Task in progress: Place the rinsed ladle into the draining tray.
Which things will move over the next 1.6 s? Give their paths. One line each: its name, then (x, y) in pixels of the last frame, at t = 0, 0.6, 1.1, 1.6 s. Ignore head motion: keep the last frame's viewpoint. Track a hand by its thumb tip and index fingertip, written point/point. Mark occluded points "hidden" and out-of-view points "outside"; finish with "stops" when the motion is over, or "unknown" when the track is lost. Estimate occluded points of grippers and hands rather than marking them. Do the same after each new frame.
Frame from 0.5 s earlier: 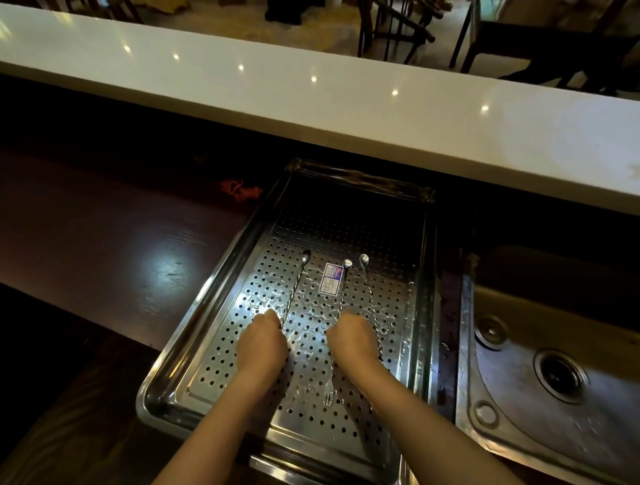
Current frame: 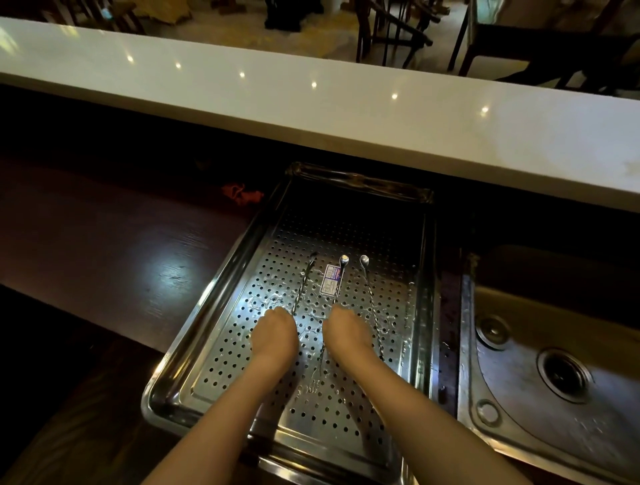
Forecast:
left hand: (277, 327)/(280, 320) (290, 316)/(289, 324) (283, 321)/(282, 324) (288, 313)/(288, 311)
right hand: (340, 323)/(336, 314) (296, 299)/(295, 312) (324, 285)/(321, 296) (385, 327)/(378, 325)

